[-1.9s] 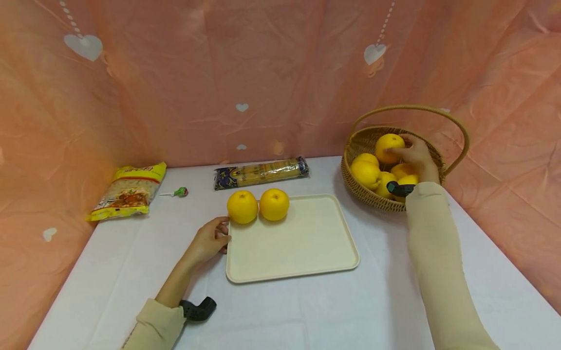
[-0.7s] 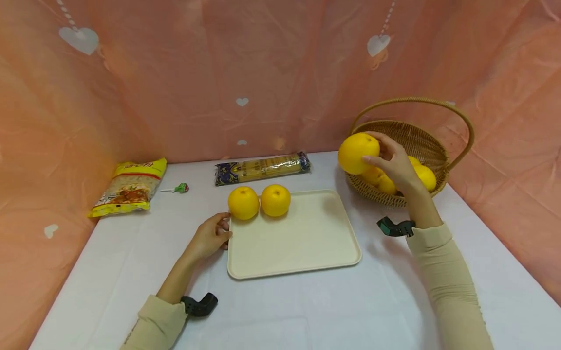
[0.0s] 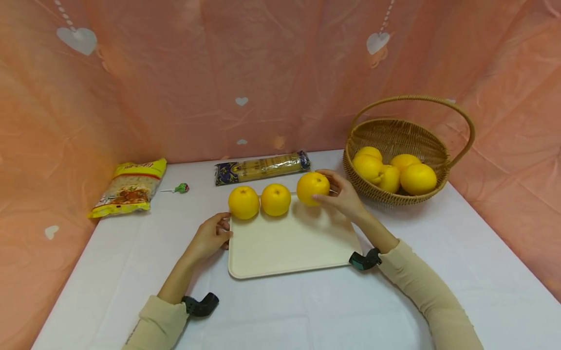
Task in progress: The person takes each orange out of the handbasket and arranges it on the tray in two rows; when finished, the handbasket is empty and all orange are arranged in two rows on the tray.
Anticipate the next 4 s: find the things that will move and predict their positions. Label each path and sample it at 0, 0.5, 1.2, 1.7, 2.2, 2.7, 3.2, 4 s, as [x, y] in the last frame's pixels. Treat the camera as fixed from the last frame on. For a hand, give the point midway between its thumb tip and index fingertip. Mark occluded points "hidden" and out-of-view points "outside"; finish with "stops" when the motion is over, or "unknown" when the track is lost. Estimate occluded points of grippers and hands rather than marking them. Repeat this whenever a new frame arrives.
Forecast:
right hand: [312, 184] [303, 190] [304, 192] [303, 191] [306, 188] [334, 162] [364, 140] [377, 119]

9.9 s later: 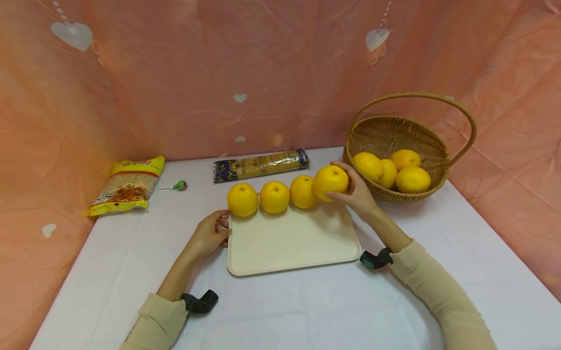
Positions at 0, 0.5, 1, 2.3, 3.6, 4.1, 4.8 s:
right hand: [327, 178] [332, 181] [331, 183] [334, 187] [391, 137] [396, 123] [401, 129]

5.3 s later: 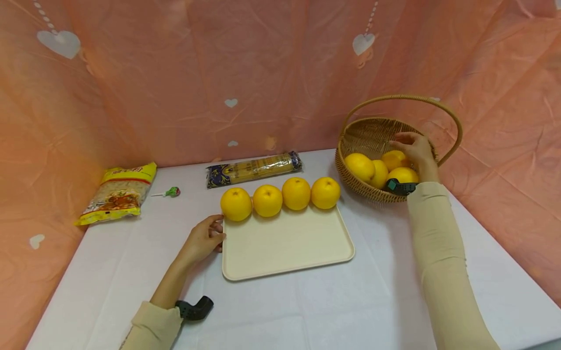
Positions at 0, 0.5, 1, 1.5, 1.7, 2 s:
orange: [396, 161] [395, 161] [395, 160] [390, 153] [390, 147] [392, 136]
right hand: [389, 138] [384, 152] [384, 156] [387, 143] [385, 140] [386, 129]

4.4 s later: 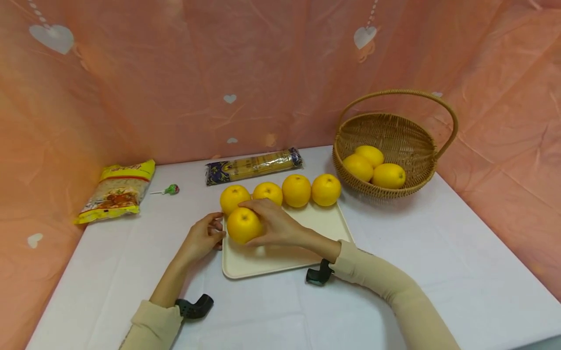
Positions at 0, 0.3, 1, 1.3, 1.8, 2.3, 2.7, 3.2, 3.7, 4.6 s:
orange: [245, 226] [241, 230] [239, 233] stops
right hand: [240, 225] [237, 229] [234, 234] [233, 233] [233, 234] [261, 204] [304, 180] [343, 162] [359, 152] [369, 135]

